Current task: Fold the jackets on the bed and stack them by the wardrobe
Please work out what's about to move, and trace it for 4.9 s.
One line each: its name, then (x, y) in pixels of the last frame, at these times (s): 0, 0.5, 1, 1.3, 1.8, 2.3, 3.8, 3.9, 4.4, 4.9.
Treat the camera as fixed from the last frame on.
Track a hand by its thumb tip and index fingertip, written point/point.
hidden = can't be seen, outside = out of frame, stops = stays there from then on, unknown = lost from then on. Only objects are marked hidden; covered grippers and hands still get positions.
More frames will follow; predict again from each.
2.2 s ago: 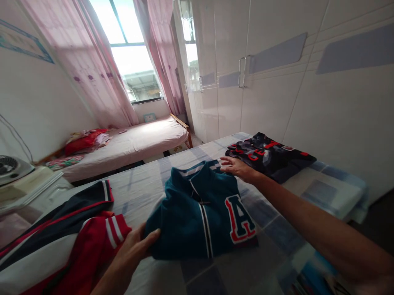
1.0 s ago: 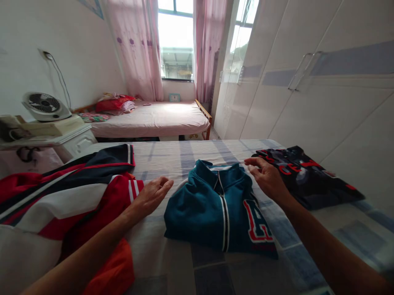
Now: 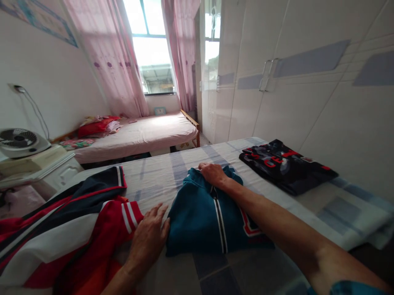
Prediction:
teal zip jacket with letter A: (212, 213) (216, 211) (216, 212) (216, 212) (216, 212) (217, 209) hidden (292, 167) (254, 161) (254, 161)
left hand: (167, 216)/(169, 204) (217, 224)/(219, 200) (208, 212)/(208, 194) (204, 209)/(203, 194) (203, 239)/(225, 222) (208, 233)/(221, 213) (175, 220)/(176, 213) stops
right hand: (202, 166)/(201, 166) (223, 172)/(219, 170) (230, 181)/(227, 168) (229, 194)/(226, 181) (267, 270)/(256, 259) unknown

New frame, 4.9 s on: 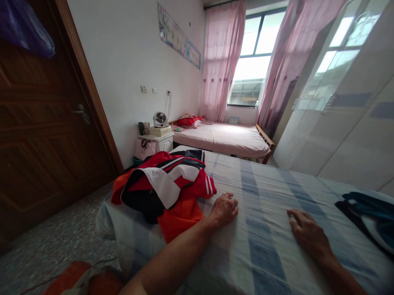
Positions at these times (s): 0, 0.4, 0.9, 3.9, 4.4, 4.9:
red, white and navy track jacket: (166, 180) (166, 180) (166, 180) (283, 229) (265, 249) (275, 211)
left hand: (237, 208)/(238, 206) (236, 209)/(238, 206) (184, 179)/(182, 167) (210, 179)/(210, 174) unknown
right hand: (292, 216)/(287, 212) (292, 217)/(287, 212) (292, 217)/(287, 212) outside outside/(388, 259) (316, 185)/(311, 181)

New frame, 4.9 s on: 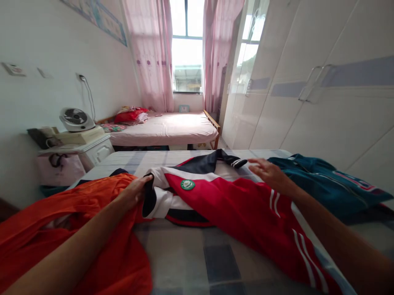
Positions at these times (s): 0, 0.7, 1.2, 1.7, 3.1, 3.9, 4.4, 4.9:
red, white and navy track jacket: (225, 201) (207, 197) (206, 247) (210, 248) (206, 187) (213, 183) (208, 236) (211, 241)
left hand: (156, 174)/(153, 178) (136, 189)/(137, 180) (99, 237)/(106, 206) (146, 235)/(147, 228) (147, 201)/(152, 182) (123, 181)/(131, 179) unknown
right hand: (250, 165)/(246, 160) (333, 229)/(315, 221) (295, 223)/(282, 217) (215, 208)/(220, 206) (259, 181)/(261, 172) (309, 183)/(307, 173) (309, 216)/(299, 213) (283, 198)/(280, 200)

